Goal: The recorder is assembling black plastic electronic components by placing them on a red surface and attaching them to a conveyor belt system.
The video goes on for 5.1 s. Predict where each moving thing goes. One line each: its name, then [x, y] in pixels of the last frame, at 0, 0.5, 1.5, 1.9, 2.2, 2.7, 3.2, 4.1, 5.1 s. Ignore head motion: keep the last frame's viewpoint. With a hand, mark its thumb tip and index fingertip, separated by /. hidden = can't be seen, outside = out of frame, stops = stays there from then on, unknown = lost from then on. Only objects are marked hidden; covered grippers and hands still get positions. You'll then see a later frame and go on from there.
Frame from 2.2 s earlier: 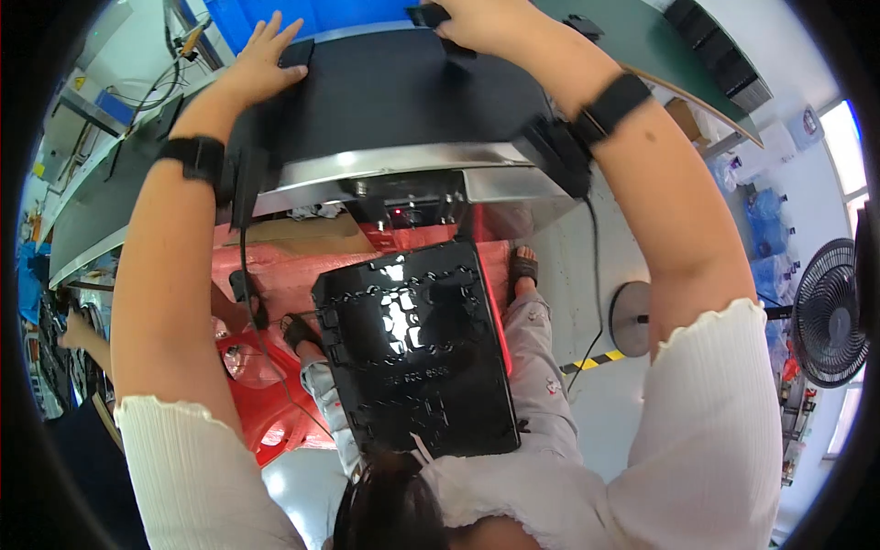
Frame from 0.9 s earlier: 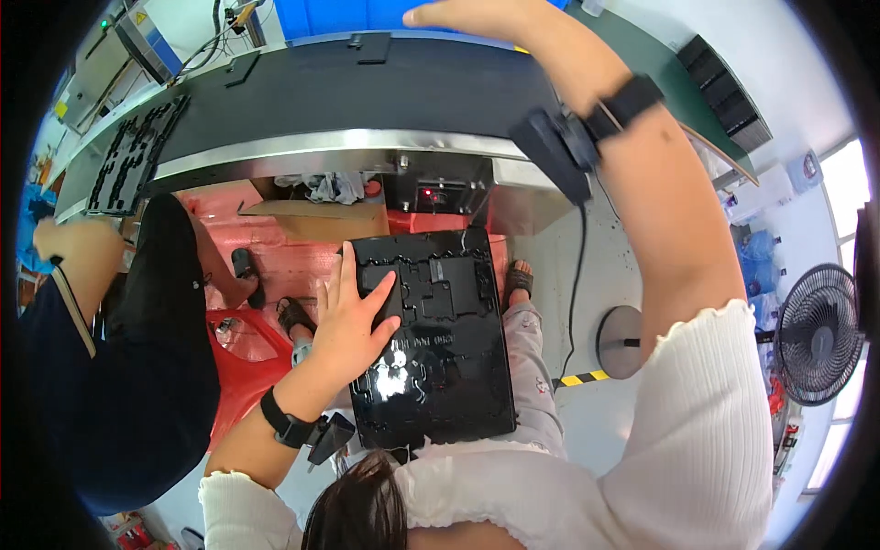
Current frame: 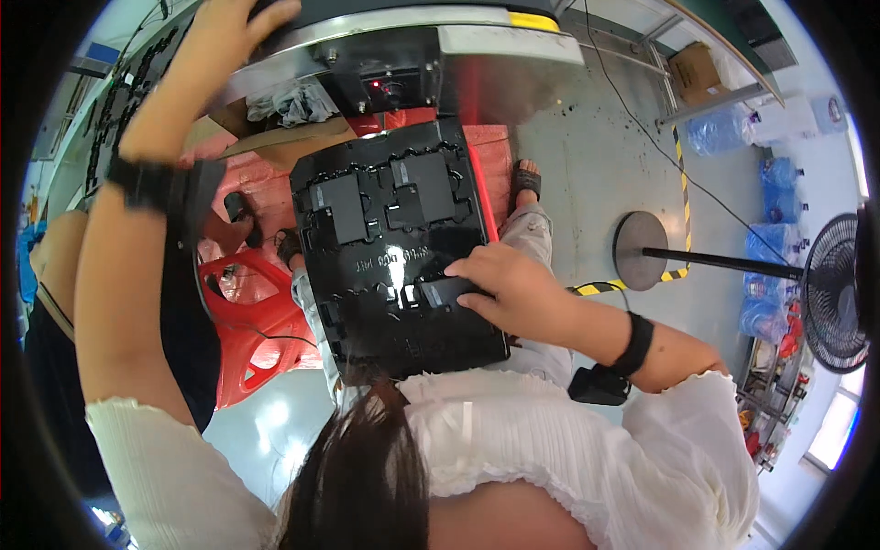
black molded plastic tray: [137, 89] [137, 89] [293, 239] [408, 287] [404, 257] stops
small flat black plastic component: [261, 11] [376, 329] hidden hidden hidden hidden hidden hidden hidden
small flat black plastic component: hidden hidden hidden hidden hidden hidden outside [425, 180] [430, 189]
small flat black plastic component: hidden hidden [54, 166] [54, 166] [54, 166] [54, 166] outside outside [487, 196]
left hand: [267, 29]/outside [399, 344]/[382, 298] [196, 256]/[226, 227] [318, 253]/[311, 235] [317, 257]/[318, 238] [164, 102]/[159, 70] outside outside [437, 215]/[459, 166]
right hand: [462, 307]/[448, 272] [472, 332]/[457, 304] [391, 393]/[379, 326] [456, 234]/[493, 176] [447, 201]/[458, 170] outside outside [421, 243]/[424, 195] outside

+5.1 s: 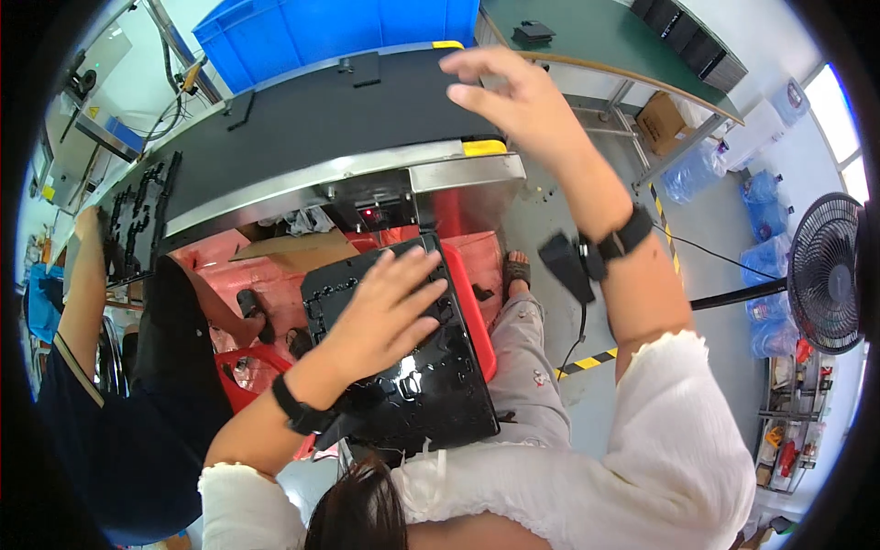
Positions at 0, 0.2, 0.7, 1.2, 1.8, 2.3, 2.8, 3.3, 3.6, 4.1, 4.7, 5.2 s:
small flat black plastic component: [481, 291] [481, 291] [481, 291] [481, 291] [481, 291] [481, 291] [467, 293] [469, 280] [561, 149] [577, 205] [373, 404] hidden
small flat black plastic component: [364, 69] [364, 69] [475, 59] [377, 318] [440, 389] stops
small flat black plastic component: [239, 110] [239, 110] [319, 78] [340, 329] [347, 323] hidden hidden hidden hidden [346, 313] stops
left hand: [425, 316]/[439, 275] [318, 157]/[327, 120] [326, 90]/[324, 65] [350, 348]/[339, 299] [356, 330]/[354, 296] [390, 375]/[352, 324] unknown
right hand: [461, 94]/[454, 72] [426, 66]/[421, 24] [467, 43]/[455, 27] [388, 323]/[364, 301] [442, 398]/[432, 380] [524, 237]/[528, 238] [463, 298]/[464, 305] [470, 286]/[469, 286] [531, 152]/[511, 151] [537, 198]/[530, 195] [404, 380]/[402, 351] [492, 248]/[493, 253]

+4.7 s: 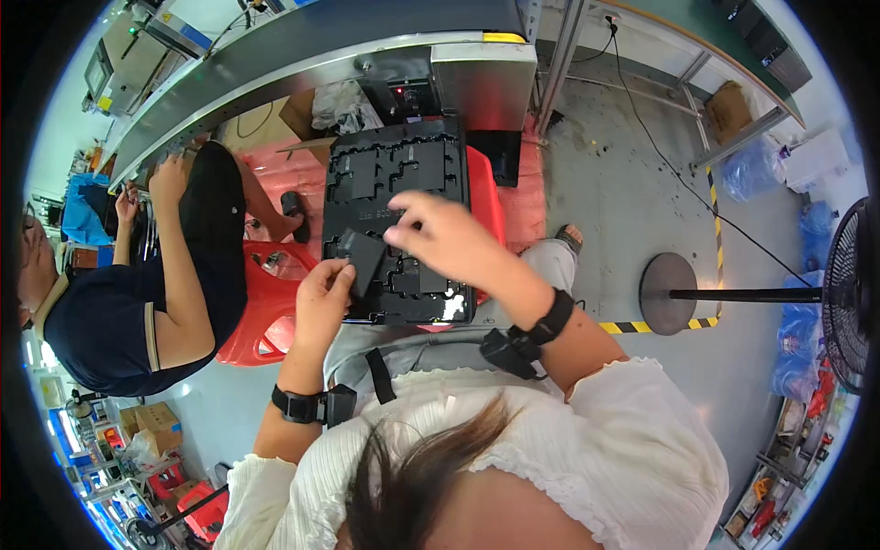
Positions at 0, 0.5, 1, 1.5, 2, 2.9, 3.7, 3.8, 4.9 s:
black molded plastic tray: [498, 155] [498, 155] [498, 155] [502, 153] [645, 175] [537, 311] [407, 219] [407, 217] [399, 221]
left hand: [352, 271]/[353, 268] [311, 298]/[288, 284] [311, 263]/[306, 248] [292, 268]/[307, 267] [353, 289]/[370, 279] [375, 302]/[410, 286] [339, 265]/[336, 249] [339, 262]/[336, 247] [326, 234]/[342, 230]
right hand: [396, 235]/[404, 213] [531, 176]/[531, 183] [503, 199]/[511, 198] [515, 179]/[512, 176] [685, 250]/[686, 234] [722, 162]/[726, 121] [474, 215]/[492, 223] [474, 213]/[492, 220] [468, 205]/[477, 214]

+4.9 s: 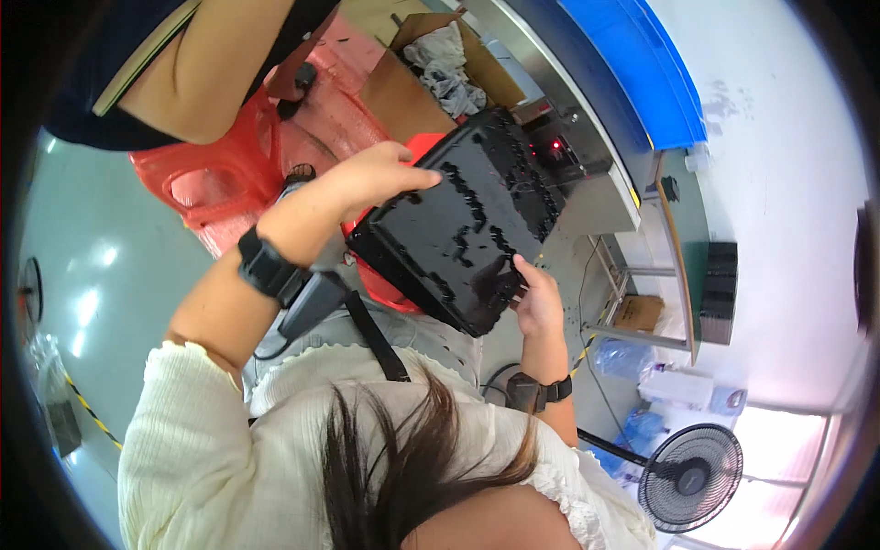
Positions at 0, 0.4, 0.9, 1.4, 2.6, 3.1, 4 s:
black molded plastic tray: [470, 220] [518, 228] [504, 245] [518, 280] [575, 346] [559, 343] [560, 342]
stack of black plastic trays: [406, 282] [478, 257] [466, 230] [492, 262] [527, 316] [496, 304] [498, 302]
left hand: [433, 175]/[427, 180] [483, 191]/[463, 184] [473, 242]/[450, 225] [478, 259]/[480, 254] [494, 372]/[529, 348] [448, 264]/[481, 252] [467, 255]/[474, 233]
right hand: [520, 257]/[510, 264] [550, 251]/[531, 253] [536, 275]/[523, 275] [536, 316]/[526, 316] [572, 386]/[567, 362] [572, 380]/[561, 372] [573, 379]/[563, 373]

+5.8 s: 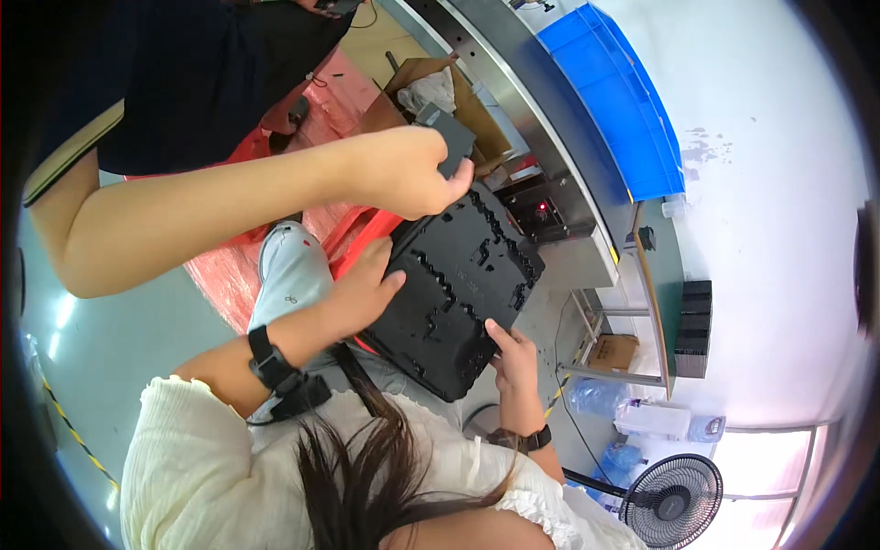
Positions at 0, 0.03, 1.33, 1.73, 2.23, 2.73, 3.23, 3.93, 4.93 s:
black molded plastic tray: [457, 286] [457, 285] [520, 344] [518, 353] [529, 364] [539, 372] [506, 342] [484, 283] [461, 279]
stack of black plastic trays: hidden hidden [482, 315] [484, 328] [496, 328] [509, 334] [461, 308] [437, 316] hidden
left hand: [400, 276]/[386, 241] [401, 273]/[389, 238] [412, 251]/[403, 223] [394, 263]/[389, 244] [401, 256]/[394, 242] [396, 258]/[390, 231] [387, 262]/[386, 230] [461, 290]/[431, 245] [411, 273]/[400, 234]
right hand: [492, 321]/[489, 321] [491, 320]/[488, 321] [556, 380]/[547, 362] [556, 394]/[547, 375] [561, 405]/[551, 385] [569, 411]/[563, 394] [551, 382]/[544, 363] [518, 325]/[502, 323] [508, 314]/[502, 324]

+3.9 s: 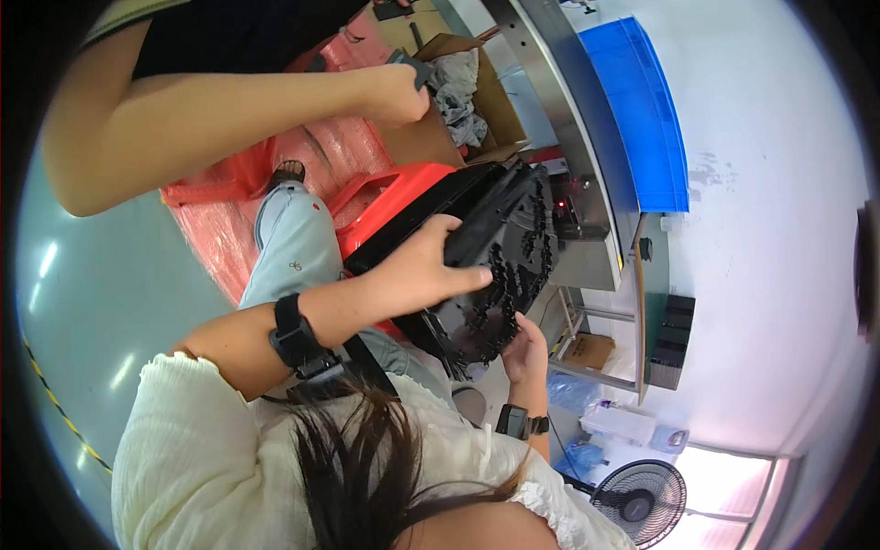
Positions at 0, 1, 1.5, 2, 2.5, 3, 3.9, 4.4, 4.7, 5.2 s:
black molded plastic tray: [498, 268] [476, 262] [468, 253] [586, 292] [618, 363] [558, 314] [459, 248] [460, 249] [456, 244] [457, 239]
left hand: [487, 274]/[455, 224] [434, 250]/[423, 208] [420, 222]/[407, 215] [462, 218]/[470, 183] [376, 226]/[370, 204] [360, 214]/[362, 200] [407, 219]/[415, 201] [413, 220]/[419, 202] [402, 210]/[406, 193] [410, 199]/[399, 191]
right hand: [520, 314]/[504, 310] [514, 302]/[506, 311] [502, 293]/[499, 281] [617, 346]/[613, 330] [614, 407]/[612, 396] [604, 374]/[601, 356] [483, 295]/[465, 314] [487, 292]/[469, 311] [486, 287]/[466, 307] [491, 279]/[480, 290]

